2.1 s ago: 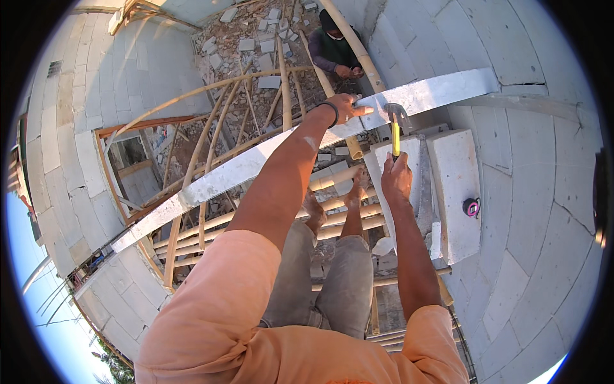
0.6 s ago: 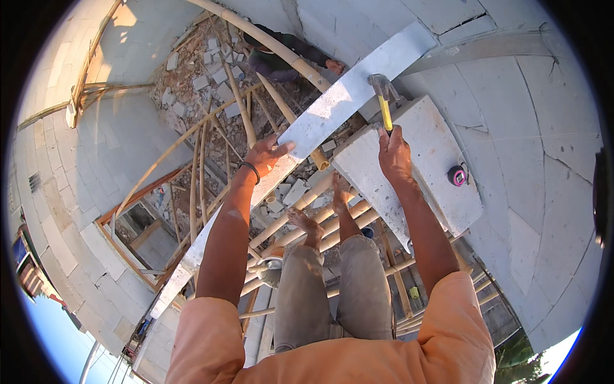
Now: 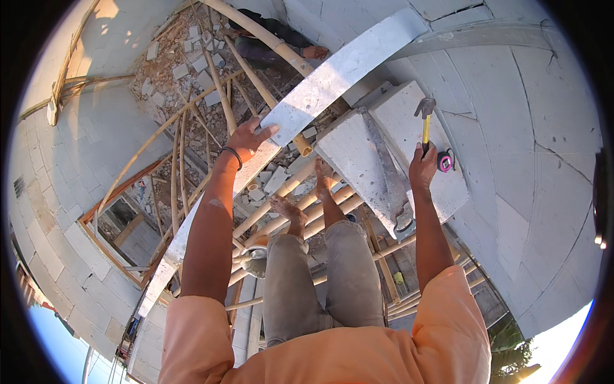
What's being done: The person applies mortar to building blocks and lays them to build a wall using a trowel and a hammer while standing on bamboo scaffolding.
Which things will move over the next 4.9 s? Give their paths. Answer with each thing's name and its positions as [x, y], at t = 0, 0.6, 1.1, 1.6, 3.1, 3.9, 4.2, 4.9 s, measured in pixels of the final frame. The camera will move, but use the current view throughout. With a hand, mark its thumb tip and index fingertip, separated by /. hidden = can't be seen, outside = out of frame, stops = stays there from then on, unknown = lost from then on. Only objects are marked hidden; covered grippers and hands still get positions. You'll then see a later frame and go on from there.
claw hammer with yellow and black handle: [426, 127] [420, 143] [422, 154] stops
mortar-coated orange bucket: [255, 259] [255, 259] [255, 259] [277, 239] [174, 291] [143, 268] [122, 273] [115, 279]
mortar trowel: hidden hidden [237, 266] [237, 266] [193, 227] [173, 221] [161, 219] [140, 204]
left hand: [276, 127]/[269, 123] [251, 127]/[245, 114] [258, 286]/[260, 282] [293, 243]/[306, 237] [191, 338]/[181, 330] [152, 330]/[137, 318] [139, 338]/[123, 325] [136, 344]/[122, 334]
right hand: [420, 144]/[427, 141] [420, 170]/[429, 163] [333, 248]/[340, 227] [341, 220]/[334, 196] [185, 320]/[165, 314] [189, 336]/[176, 323] [174, 333]/[146, 320] [181, 345]/[149, 331]

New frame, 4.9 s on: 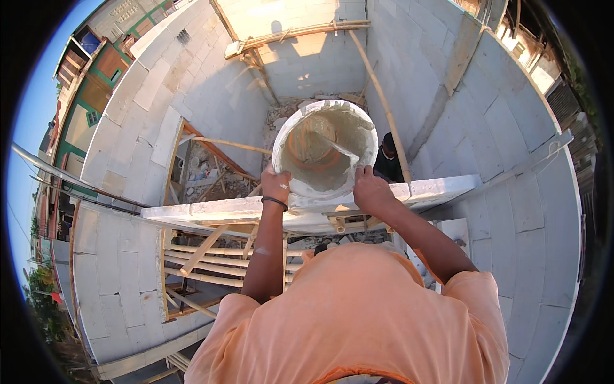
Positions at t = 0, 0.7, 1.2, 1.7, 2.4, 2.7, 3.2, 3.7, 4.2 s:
mortar-coated orange bucket: [324, 150] [327, 149] [331, 152] [340, 172] [310, 190] [293, 219] [304, 227] [307, 239] [314, 241]
mortar trowel: [347, 155] [338, 157] [359, 156] [328, 191] [413, 217] [411, 217] [417, 212] stops
left hand: [288, 173]/[288, 159] [286, 167]/[288, 153] [292, 168]/[293, 153] [301, 187]/[304, 173] [294, 214]/[286, 202] [279, 244]/[271, 234] [289, 251]/[281, 241] [292, 261]/[285, 252] [298, 261]/[292, 253]
right hand: [362, 190]/[359, 169] [362, 179]/[359, 161] [366, 181]/[368, 172] [344, 200]/[336, 204] [407, 230]/[405, 228] [409, 227]/[416, 224] [409, 223]/[416, 222] [406, 218]/[413, 215] [409, 220]/[413, 225]

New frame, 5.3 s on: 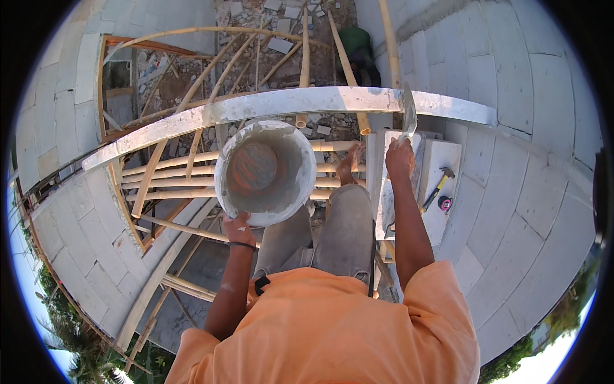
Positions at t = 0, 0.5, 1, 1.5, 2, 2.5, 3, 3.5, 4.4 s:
mortar-coated orange bucket: [265, 173] [261, 171] [265, 161] [315, 125] [283, 162] [315, 155] [287, 139] [226, 111] [210, 139]
mortar trowel: [410, 117] [412, 121] [428, 145] [357, 143] [304, 160] [335, 144] [307, 130] [242, 99] [231, 144]
left hand: [247, 212]/[237, 197] [243, 211]/[234, 197] [245, 199]/[235, 181] [273, 146]/[270, 124] [253, 194]/[241, 174] [296, 189]/[277, 171] [274, 183]/[245, 165] [222, 177]/[203, 154] [194, 193]/[178, 169]
right hand: [395, 138]/[402, 144] [400, 142]/[408, 147] [409, 174]/[411, 175] [342, 178]/[350, 163] [306, 192]/[315, 178] [348, 175]/[353, 159] [336, 167]/[333, 143] [266, 150]/[274, 132] [269, 191]/[263, 164]

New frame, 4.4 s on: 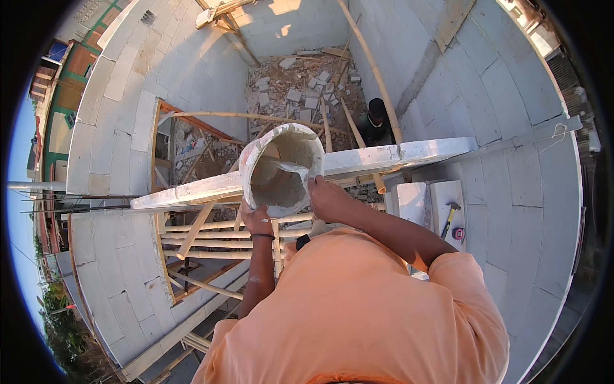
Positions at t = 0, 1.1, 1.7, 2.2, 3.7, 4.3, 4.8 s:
mortar-coated orange bucket: [282, 170] [330, 218] [305, 180] [284, 150] [271, 92] [273, 120] [288, 121]
mortar trowel: [297, 171] [341, 241] [305, 166] [292, 126] [250, 114] [305, 117] [304, 141]
left hand: [267, 204]/[257, 188] [318, 239]/[308, 226] [287, 210]/[279, 198] [259, 159]/[249, 145] [233, 137]/[227, 119] [228, 151]/[222, 131] [242, 156]/[236, 135]
right hand: [319, 200]/[315, 185] [343, 257]/[347, 248] [336, 185]/[323, 166] [329, 144]/[318, 124] [272, 154]/[269, 145] [342, 152]/[336, 131] [338, 173]/[332, 149]

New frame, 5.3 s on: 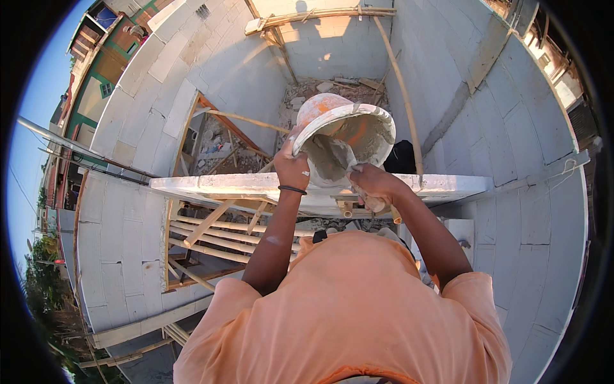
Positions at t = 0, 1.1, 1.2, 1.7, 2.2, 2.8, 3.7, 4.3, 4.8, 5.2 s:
mortar-coated orange bucket: [342, 138] [304, 205] [298, 215] [301, 220] [306, 225] [304, 228] [281, 209] [292, 147] [289, 143] [289, 143]
mortar trowel: [343, 161] [425, 195] [422, 197] [425, 194] [423, 193] [432, 195] [432, 216] [391, 288] [409, 271] [416, 265]
left hand: [303, 152]/[302, 128] [279, 224]/[275, 212] [275, 234]/[269, 222] [277, 239]/[271, 227] [281, 243]/[277, 232] [280, 245]/[274, 235] [263, 232]/[258, 225] [262, 164]/[264, 159] [261, 162]/[265, 163] [263, 155]/[266, 155]
right hand: [352, 176]/[354, 181] [413, 215]/[418, 216] [411, 217]/[418, 218] [418, 212]/[417, 217] [424, 210]/[420, 215] [426, 208]/[424, 215] [428, 232]/[423, 237] [371, 290]/[369, 292] [390, 270]/[388, 273] [397, 260]/[395, 263]

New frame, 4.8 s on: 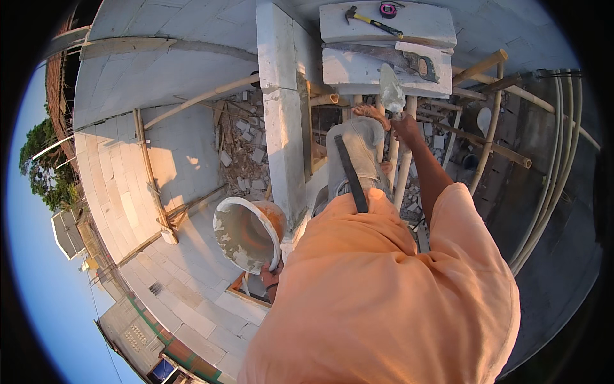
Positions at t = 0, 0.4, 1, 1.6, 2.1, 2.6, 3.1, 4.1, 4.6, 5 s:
mortar-coated orange bucket: [249, 234] [247, 238] [292, 259] [361, 245] [311, 216] [287, 212] [293, 214] [277, 200] [268, 219] [270, 209]
mortar trowel: [391, 92] [383, 83] [377, 76] [282, 160] [295, 208] [276, 198] [293, 200] [268, 176] [284, 208] [285, 177]
left hand: [268, 263]/[271, 257] [258, 265]/[260, 259] [315, 267]/[316, 262] [386, 248]/[388, 246] [338, 230]/[335, 236] [315, 235]/[308, 235] [324, 233]/[316, 238] [301, 220]/[290, 228] [283, 243]/[268, 242] [271, 235]/[257, 229]
right hand: [390, 120]/[395, 121] [376, 110]/[382, 111] [393, 101]/[398, 96] [292, 135]/[289, 128] [309, 199]/[306, 195] [293, 190]/[289, 184] [300, 182]/[296, 180] [286, 169]/[277, 162] [298, 204]/[299, 191] [311, 186]/[314, 180]

